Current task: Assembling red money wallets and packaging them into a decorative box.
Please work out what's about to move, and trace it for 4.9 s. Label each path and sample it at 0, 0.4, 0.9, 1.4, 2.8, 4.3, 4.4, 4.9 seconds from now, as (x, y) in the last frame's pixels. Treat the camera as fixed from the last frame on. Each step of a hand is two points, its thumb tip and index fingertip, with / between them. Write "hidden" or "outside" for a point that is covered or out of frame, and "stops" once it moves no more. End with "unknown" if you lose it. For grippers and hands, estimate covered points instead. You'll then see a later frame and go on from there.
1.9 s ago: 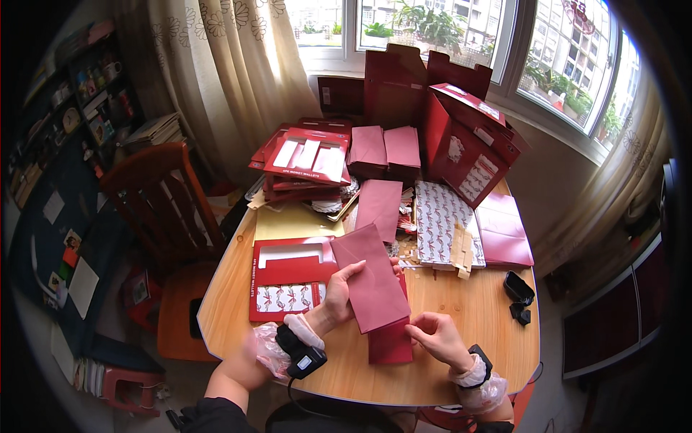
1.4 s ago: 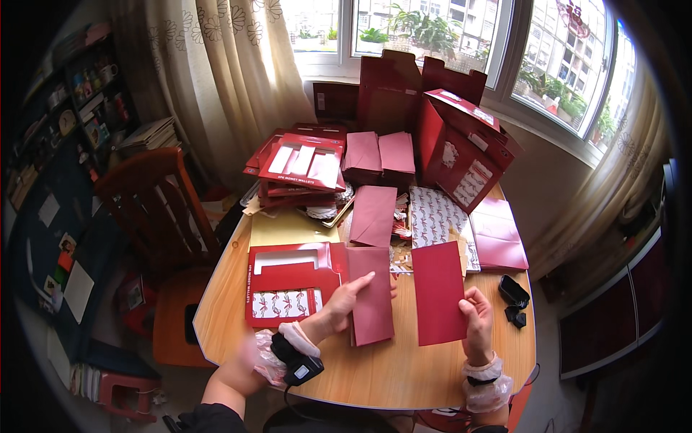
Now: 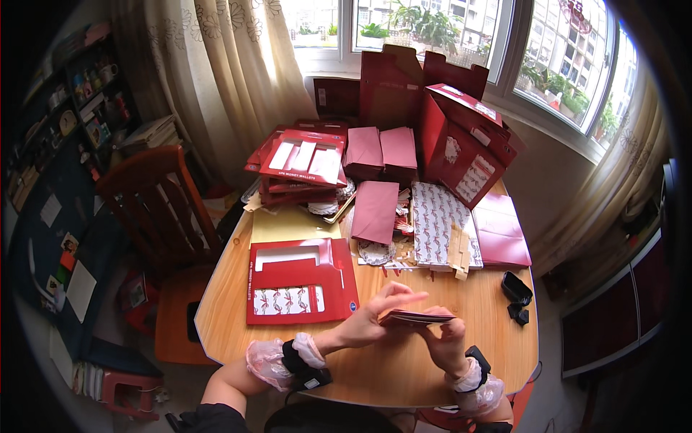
stack of pink-red envelopes: (415, 316) (430, 309) (433, 293) (436, 320) (426, 299) hidden hidden hidden
glossy red money wallet cards: (417, 318) (430, 312) (429, 299) (437, 325) (426, 303) (435, 287) (433, 287) (428, 290)
red windowed packaging box: (302, 280) (302, 280) (302, 280) (302, 280) (302, 280) (302, 280) (302, 280) (312, 293)
left hand: (409, 324)/(425, 296) (394, 319)/(411, 302) (395, 314)/(405, 298) (394, 324)/(426, 304) (390, 302)/(398, 289) (339, 258)/(333, 243) (312, 277)/(305, 255) (316, 302)/(318, 278)
right hand: (412, 328)/(418, 321) (422, 317)/(426, 307) (419, 316)/(421, 306) (455, 326)/(453, 312) (442, 307)/(440, 298) (459, 295)/(450, 285) (456, 294)/(448, 283) (450, 295)/(444, 287)

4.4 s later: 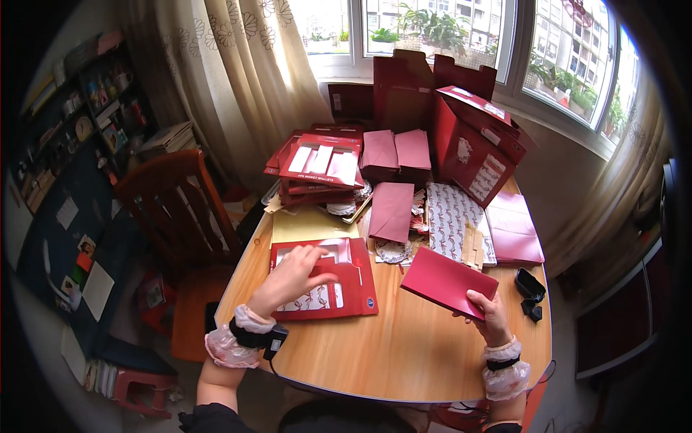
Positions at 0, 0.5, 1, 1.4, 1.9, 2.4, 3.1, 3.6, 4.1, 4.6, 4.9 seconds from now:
glossy red money wallet cards: (449, 283) (444, 285) (440, 303) (445, 310) (438, 312) (436, 312) (434, 315) (433, 314) (432, 316) (427, 319) (425, 319)
red windowed packaging box: (323, 279) (332, 289) (356, 311) (359, 328) (360, 332) (359, 333) (356, 335) (355, 335) (355, 336) (353, 345) (352, 346)
left hand: (332, 274)/(325, 253) (335, 298)/(338, 276) (361, 323)/(367, 299) (361, 342)/(375, 319) (366, 346)/(377, 322) (366, 347)/(378, 320) (363, 352)/(380, 324) (362, 353)/(378, 327) (362, 352)/(371, 323) (358, 347)/(352, 340) (347, 355)/(337, 339)
right hand: (472, 290)/(464, 280) (466, 290)/(460, 283) (460, 303)/(453, 300) (463, 306)/(456, 304) (450, 310)/(441, 307) (447, 310)/(440, 307) (446, 313)/(440, 309) (443, 312)/(439, 308) (442, 312)/(438, 308) stops

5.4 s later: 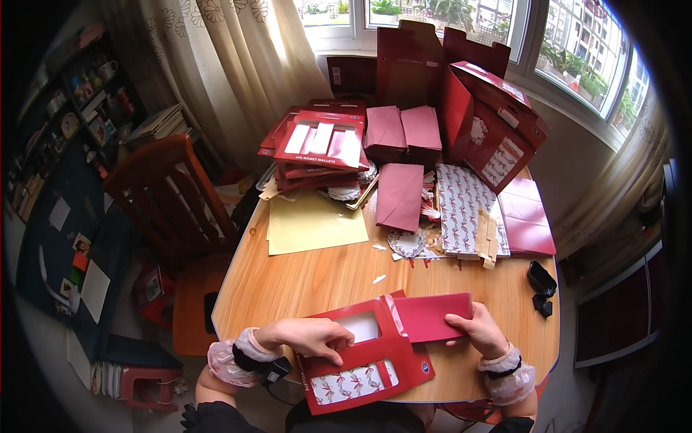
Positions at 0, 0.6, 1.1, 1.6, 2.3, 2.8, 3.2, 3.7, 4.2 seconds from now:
glossy red money wallet cards: (434, 317) (445, 309) (448, 310) (450, 314) (446, 321) (448, 322) (448, 324) (446, 327) (426, 318)
red windowed packaging box: (362, 352) (366, 336) (368, 335) (369, 336) (362, 336) stops
left hand: (344, 364)/(344, 350) (349, 341)/(351, 331) (358, 337)/(370, 327) (378, 334)/(376, 326) (376, 340)/(379, 334) (378, 341)/(379, 335) (382, 347)/(382, 332) (383, 343)/(378, 319) (377, 344)/(366, 305)
right hand: (447, 314)/(442, 308) (458, 307)/(454, 302) (461, 308)/(457, 301) (461, 312)/(458, 304) (458, 317)/(455, 311) (459, 318)/(456, 310) (461, 322)/(458, 315) (457, 326)/(454, 317) (437, 321)/(435, 315)

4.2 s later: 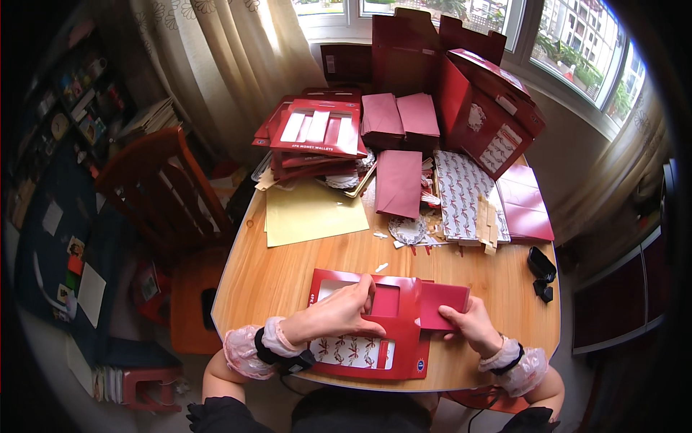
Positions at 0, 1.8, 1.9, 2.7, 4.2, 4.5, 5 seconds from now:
glossy red money wallet cards: (429, 305) (376, 298) (378, 297) (385, 274) (396, 266) (394, 265) (389, 276)
red windowed packaging box: (368, 325) (377, 322) (379, 322) (388, 299) (401, 291) (401, 287) (394, 297)
left hand: (383, 333)/(369, 294) (329, 280)/(315, 278) (332, 279)/(318, 279) (359, 270)/(363, 247) (366, 273)/(367, 240) (361, 273)/(363, 240) (357, 278)/(364, 241)
right hand: (441, 307)/(438, 302) (430, 309)/(425, 310) (431, 308)/(425, 309) (437, 290)/(427, 297) (452, 279)/(440, 272) (455, 273)/(438, 265) (443, 291)/(424, 279)

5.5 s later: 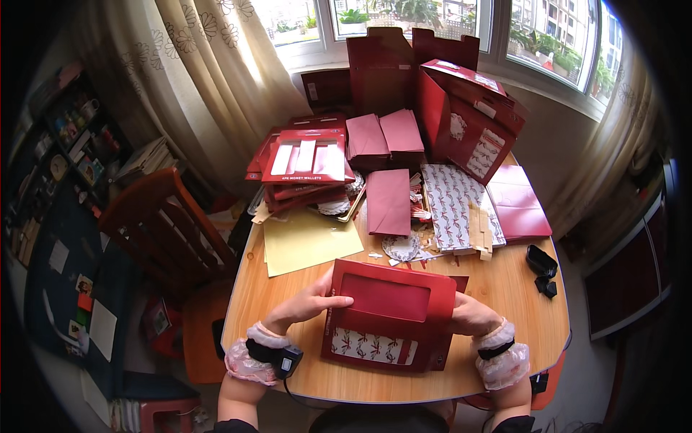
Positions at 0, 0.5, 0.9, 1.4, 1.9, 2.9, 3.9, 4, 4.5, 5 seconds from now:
red windowed packaging box: (389, 317) (390, 316) (387, 319) (387, 314) (385, 315) (396, 242) (411, 307) (412, 308) (409, 318) (405, 321)
left hand: (353, 301)/(357, 265) (353, 302)/(357, 265) (353, 305)/(351, 266) (353, 296)/(355, 266) (353, 298)/(353, 265) (333, 264)/(336, 243) (368, 318)/(354, 268) (366, 320)/(329, 272) (363, 335)/(350, 316) (365, 333)/(358, 302)
right hand: (434, 309)/(414, 295) (424, 309)/(417, 292) (419, 308)/(412, 295) (432, 304)/(417, 296) (425, 310)/(417, 305) (437, 298)/(443, 257) (446, 308)/(438, 293) (447, 307)/(439, 293) (448, 315)/(438, 302) (443, 323)/(435, 307)

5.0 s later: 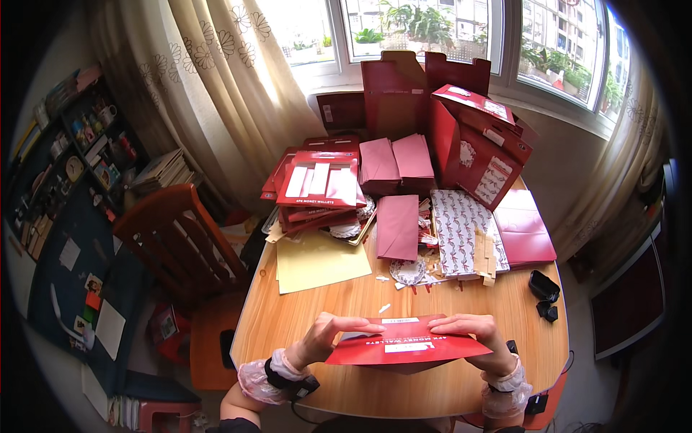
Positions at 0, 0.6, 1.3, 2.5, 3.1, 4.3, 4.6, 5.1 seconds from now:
red windowed packaging box: (407, 342) (402, 344) (404, 344) (406, 344) (408, 346) (407, 341) (403, 345) (408, 319)
left hand: (368, 352)/(363, 323) (364, 340)/(366, 320) (366, 341)/(378, 327) (367, 341)/(380, 328) (376, 356)/(377, 322) (364, 355)/(364, 343) (363, 357)/(368, 340) (361, 333)/(346, 302)
right hand: (442, 346)/(435, 330) (439, 351)/(434, 333) (436, 349)/(430, 333) (437, 347)/(431, 332) (435, 349)/(434, 333) (434, 348)/(434, 330) (433, 349)/(433, 332) (440, 338)/(447, 314)

